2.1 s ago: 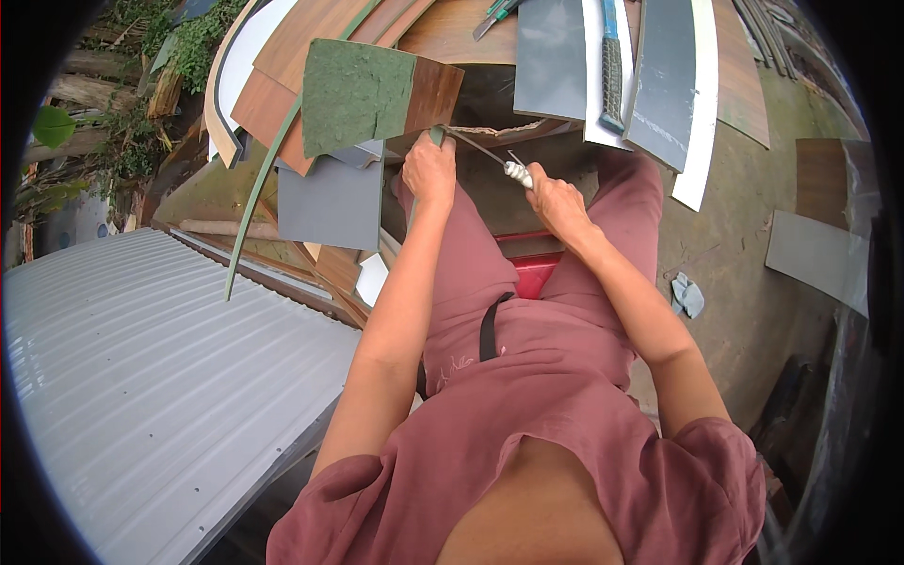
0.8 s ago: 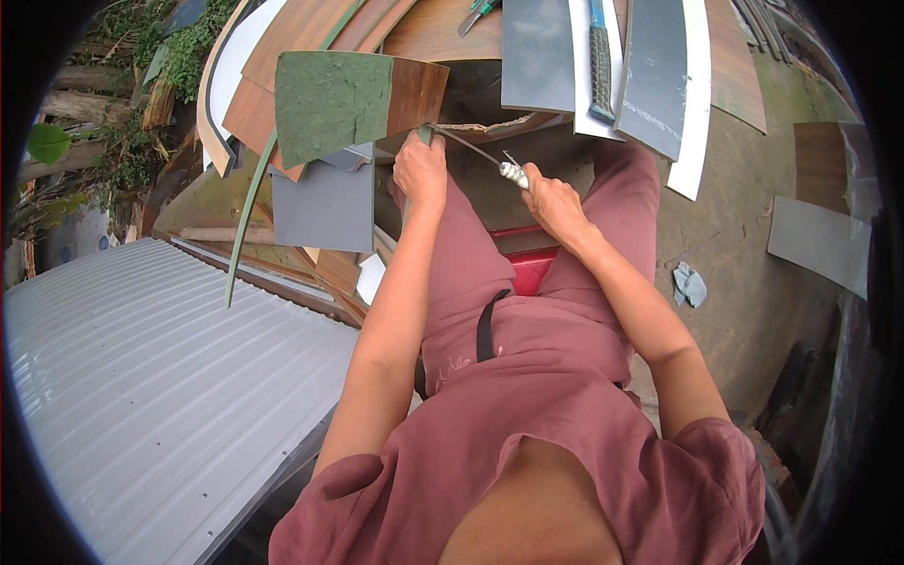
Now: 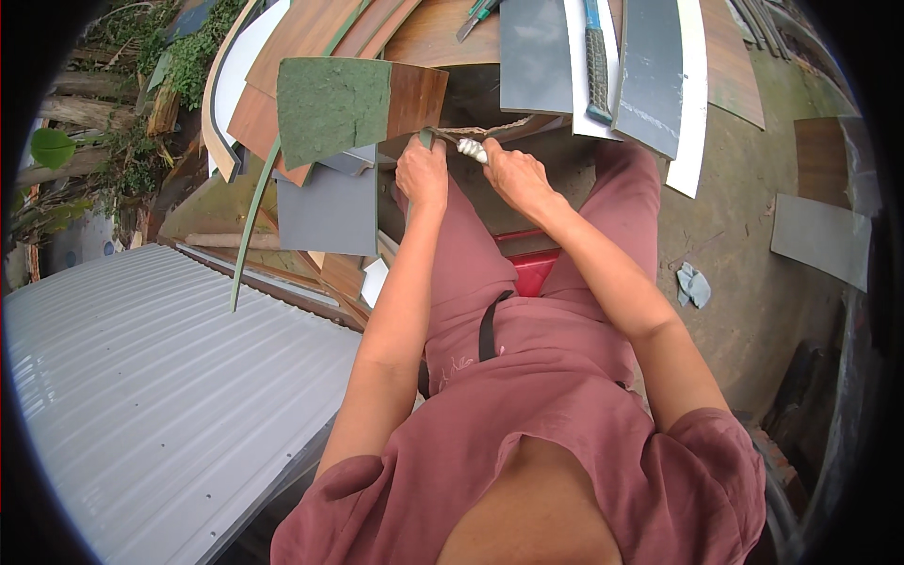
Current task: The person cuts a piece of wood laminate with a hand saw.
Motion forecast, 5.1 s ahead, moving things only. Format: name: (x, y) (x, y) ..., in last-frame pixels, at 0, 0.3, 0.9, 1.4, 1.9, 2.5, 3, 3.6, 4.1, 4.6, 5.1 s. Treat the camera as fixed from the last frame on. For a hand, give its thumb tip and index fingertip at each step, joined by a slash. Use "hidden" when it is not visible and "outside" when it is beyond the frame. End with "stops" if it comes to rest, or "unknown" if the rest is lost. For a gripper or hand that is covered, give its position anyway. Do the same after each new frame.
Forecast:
small hand saw with white wrapped handle: (468, 147) (494, 161) (495, 164) (467, 147) (457, 140) (457, 141) (471, 150) (473, 150) (500, 163) (506, 169) (495, 162)
right hand: (489, 167)/(494, 150) (515, 180)/(521, 171) (517, 185)/(524, 172) (492, 164)/(498, 155) (480, 156)/(485, 148) (480, 157)/(487, 148) (496, 169)/(502, 159) (496, 172)/(502, 160) (519, 184)/(524, 170) (527, 191)/(531, 175) (512, 180)/(518, 168)

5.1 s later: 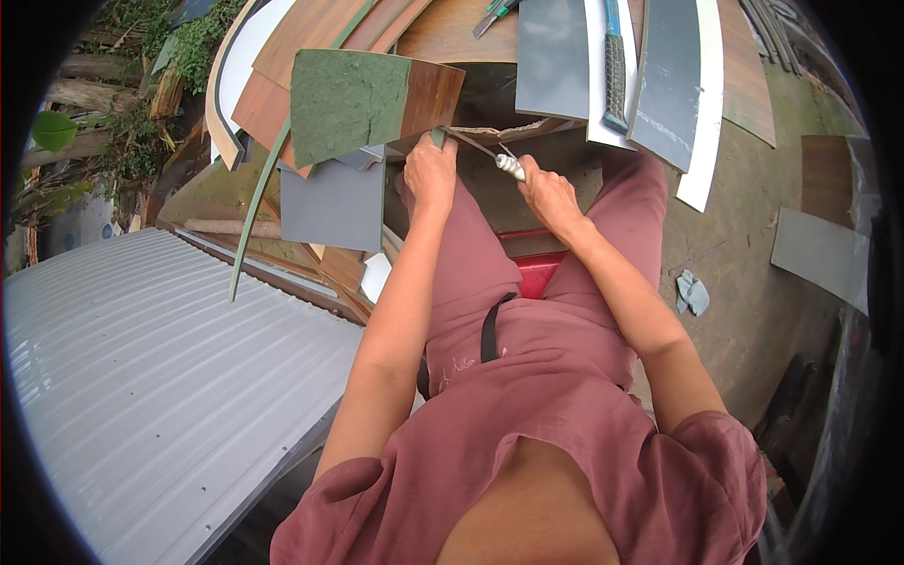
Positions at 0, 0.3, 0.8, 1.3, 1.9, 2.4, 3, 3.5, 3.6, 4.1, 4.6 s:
small hand saw with white wrapped handle: (504, 161) (480, 148) (507, 163) (513, 165) (517, 170) (525, 174) (523, 174) (521, 175) (519, 173) (519, 173) (504, 165)
right hand: (521, 180)/(528, 169) (500, 168)/(506, 155) (526, 183)/(532, 173) (532, 186)/(537, 175) (534, 193)/(541, 181) (541, 195)/(548, 184) (541, 194)/(547, 184) (537, 196)/(546, 185) (537, 194)/(544, 185) (538, 198)/(545, 188) (521, 183)/(527, 174)

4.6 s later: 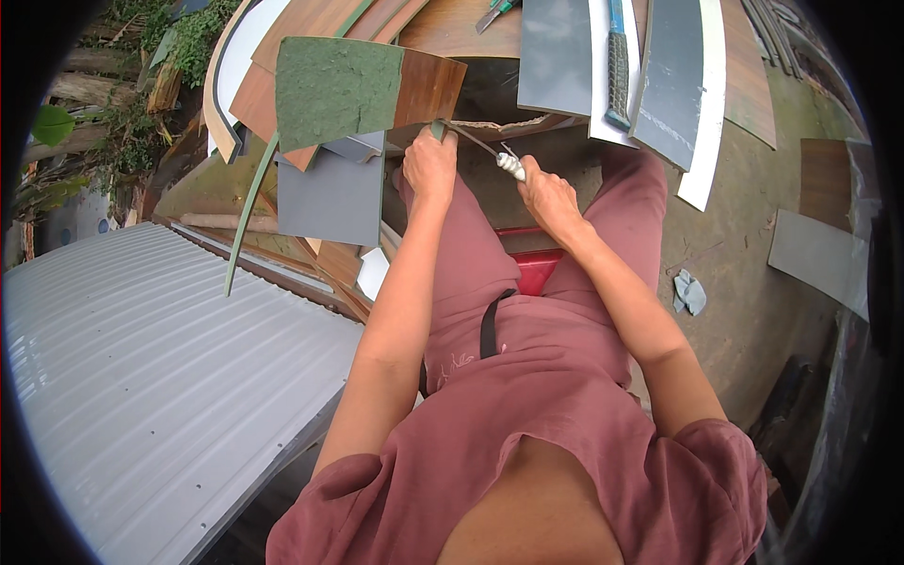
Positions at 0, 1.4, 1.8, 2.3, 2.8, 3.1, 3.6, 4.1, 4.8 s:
small hand saw with white wrapped handle: (504, 161) (489, 150) (519, 170) (505, 161) (475, 140) (490, 148) (511, 163) (522, 172) (500, 153)
right hand: (521, 179)/(527, 171) (513, 168)/(520, 162) (536, 191)/(543, 182) (521, 180)/(527, 170) (499, 158)/(503, 152) (511, 169)/(518, 160) (529, 185)/(534, 171) (542, 192)/(548, 185) (520, 173)/(527, 162)

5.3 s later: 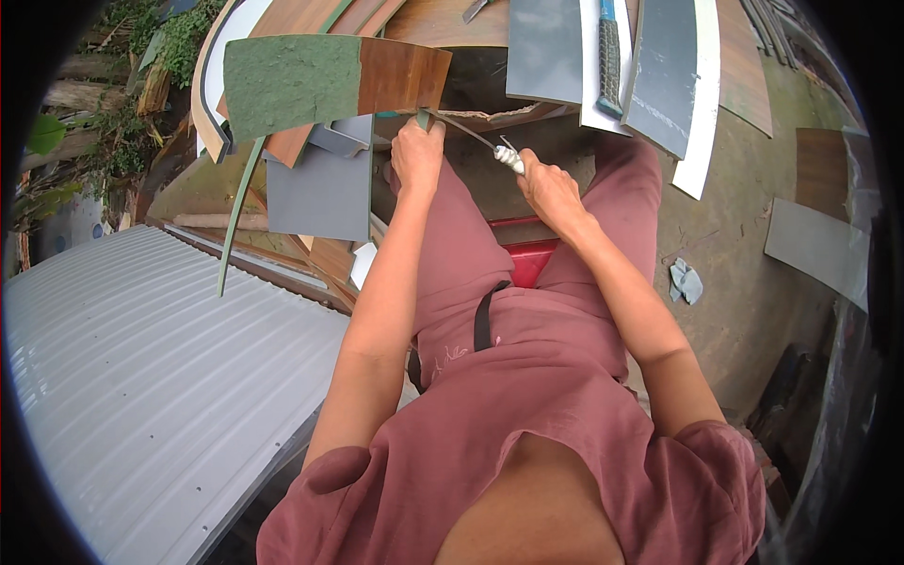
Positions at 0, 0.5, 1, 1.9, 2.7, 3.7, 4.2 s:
small hand saw with white wrapped handle: (503, 154) (506, 154) (507, 153) (502, 167) (488, 146) (464, 129) (462, 124)
right hand: (525, 174)/(529, 169) (524, 176)/(531, 169) (522, 181)/(532, 170) (511, 189)/(526, 178) (496, 156)/(509, 158) (473, 134)/(487, 139) (466, 133)/(485, 139)

